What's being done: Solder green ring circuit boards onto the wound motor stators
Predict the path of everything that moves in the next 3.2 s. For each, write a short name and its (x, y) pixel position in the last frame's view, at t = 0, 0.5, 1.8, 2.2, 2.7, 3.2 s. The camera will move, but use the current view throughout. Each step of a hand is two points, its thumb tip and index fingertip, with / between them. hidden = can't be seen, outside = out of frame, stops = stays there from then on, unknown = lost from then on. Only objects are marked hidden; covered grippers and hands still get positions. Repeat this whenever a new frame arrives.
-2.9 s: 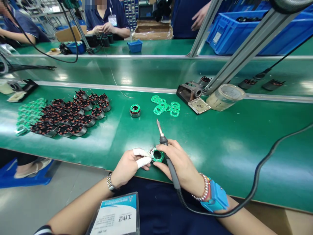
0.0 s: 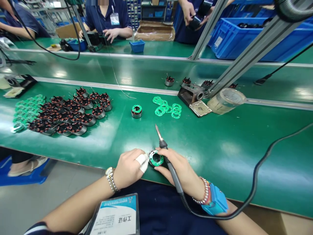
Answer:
soldering iron: (170, 164) (172, 160) (171, 160) (175, 159) (176, 162) (169, 158)
stator with green ring board: (156, 159) (154, 155) (152, 152) (157, 156) (158, 156) (153, 152)
left hand: (147, 159)/(148, 160) (148, 167)/(152, 159) (147, 164)/(151, 153) (147, 157)/(152, 152) (150, 154)/(151, 156) (151, 158)/(151, 141)
right hand: (157, 165)/(156, 153) (159, 162)/(157, 149) (159, 160)/(159, 146) (162, 163)/(161, 149) (161, 162)/(161, 149) (155, 157)/(156, 143)

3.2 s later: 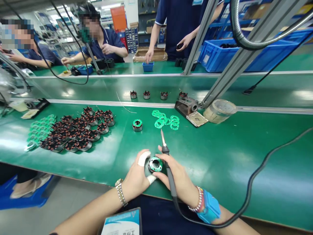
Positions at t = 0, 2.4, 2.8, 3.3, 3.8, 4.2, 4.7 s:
soldering iron: (169, 171) (209, 143) (181, 143) (161, 117) (154, 124) (167, 132) (163, 151)
stator with green ring board: (156, 166) (170, 98) stops
wound motor stator: (110, 121) (110, 121) (110, 121) (110, 121) (113, 123) (116, 126) (138, 156)
left hand: (153, 172)/(152, 154) (156, 107)/(159, 100) (113, 130)/(112, 120) (132, 140)/(130, 127) (123, 125)/(120, 117) (120, 128)/(121, 127) (126, 165)/(121, 146)
right hand: (156, 170)/(157, 156) (195, 148)/(195, 137) (172, 144)/(171, 133) (153, 120)/(154, 110) (146, 128)/(145, 118) (158, 139)/(156, 126) (157, 146)/(152, 146)

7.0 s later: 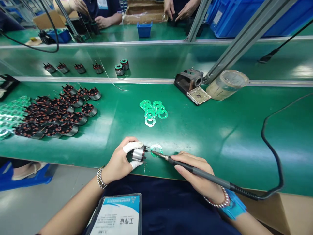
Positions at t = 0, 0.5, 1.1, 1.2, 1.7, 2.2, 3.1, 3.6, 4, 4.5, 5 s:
soldering iron: (197, 171) (196, 175) (204, 175) (203, 174) (192, 163) (188, 161) (163, 157) (162, 159) (161, 159) (184, 172) (164, 162)
wound motor stator: (139, 153) (139, 154) (139, 154) (139, 154) (148, 152) (148, 152) (146, 154) (146, 152) (146, 153) (148, 154) (149, 155)
green ring circuit board: (156, 150) (156, 150) (156, 150) (156, 150) (168, 152) (166, 148) (152, 153) stops
left hand: (141, 159)/(143, 145) (141, 158)/(144, 145) (141, 158)/(144, 146) (141, 158)/(143, 146) (150, 162)/(148, 143) (153, 161)/(150, 144) (152, 160)/(150, 142) (150, 158)/(149, 142) (149, 158)/(149, 141) (154, 160)/(150, 144) (139, 151)/(137, 149)
right hand: (176, 163)/(170, 159) (175, 165)/(169, 162) (181, 163)/(175, 157) (180, 160)/(175, 154) (170, 151)/(172, 142) (164, 151)/(168, 138) (147, 163)/(145, 148) (145, 157)/(146, 146) (143, 160)/(143, 146) (169, 160)/(166, 156) (151, 161)/(150, 148)

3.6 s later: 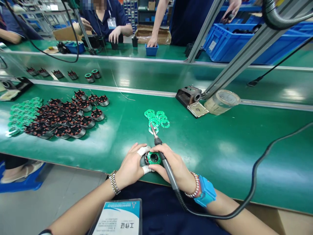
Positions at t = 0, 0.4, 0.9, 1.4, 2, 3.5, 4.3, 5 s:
soldering iron: (166, 164) (165, 165) (187, 178) (167, 168) (167, 167) (198, 179) (174, 166) (169, 175)
left hand: (152, 165)/(152, 149) (152, 164)/(153, 148) (157, 166)/(154, 150) (144, 156)/(142, 155) (150, 153)/(149, 152) (148, 152)/(146, 154) (148, 167)/(148, 167) (149, 156)/(145, 161)
right hand: (150, 162)/(151, 151) (148, 165)/(149, 152) (172, 166)/(170, 163) (154, 167)/(155, 153) (155, 162)/(151, 152) (177, 168)/(171, 160) (157, 163)/(156, 151) (156, 164)/(151, 159)

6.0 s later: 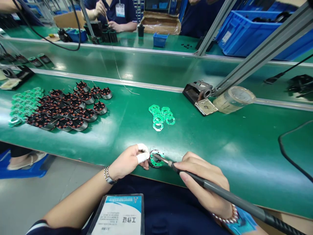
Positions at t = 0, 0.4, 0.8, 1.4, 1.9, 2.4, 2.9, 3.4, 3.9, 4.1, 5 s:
soldering iron: (208, 184) (178, 167) (174, 166) (176, 174) (184, 175) (202, 188) (205, 188) (172, 166) (173, 165) (172, 164) (173, 161)
left hand: (153, 154)/(148, 158) (154, 153)/(150, 157) (146, 164)/(149, 159) (154, 159)/(151, 160) (153, 155)/(149, 157) (152, 155)/(149, 157) (152, 155)/(148, 157) (149, 156)/(150, 152) (148, 156)/(150, 159) (149, 161)/(154, 156) (146, 156)/(154, 157)
right hand: (182, 170)/(173, 168) (165, 165)/(159, 158) (159, 163)/(157, 152) (161, 162)/(156, 159) (167, 162)/(162, 161) (180, 173)/(169, 171) (183, 173)/(174, 170) (157, 164)/(157, 152) (158, 163)/(157, 153) (159, 160)/(158, 150) (160, 163)/(160, 151)

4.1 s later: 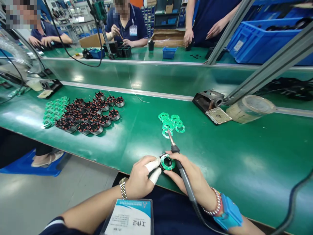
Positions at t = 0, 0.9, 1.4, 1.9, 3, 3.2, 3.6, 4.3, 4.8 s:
soldering iron: (182, 172) (184, 169) (184, 168) (186, 172) (218, 146) (262, 128) (190, 133) (188, 166) (185, 173)
wound motor stator: (167, 163) (169, 165) (169, 163) (171, 167) (158, 142) (147, 118) (147, 107) stops
green ring circuit board: (168, 162) (170, 164) (169, 162) (172, 166) (159, 140) (148, 116) (147, 104) stops
wound motor stator: (114, 115) (114, 115) (114, 115) (114, 115) (114, 115) (114, 115) (114, 115) (123, 117) (149, 154)
green ring circuit board: hidden hidden hidden hidden hidden hidden (183, 128) (179, 157) (175, 164)
left hand: (159, 168)/(164, 163) (156, 162)/(163, 163) (158, 168)/(165, 160) (156, 165)/(163, 164) (157, 146)/(155, 131) (149, 122)/(145, 111) (143, 116)/(141, 102) (125, 122)/(125, 119) (141, 165)/(140, 138)
right hand: (168, 167)/(168, 157) (170, 170)/(170, 158) (169, 167)/(169, 155) (171, 172)/(171, 159) (201, 140)/(207, 130) (249, 116)/(250, 115) (182, 130)/(180, 125) (182, 161)/(178, 155) (176, 168)/(172, 161)

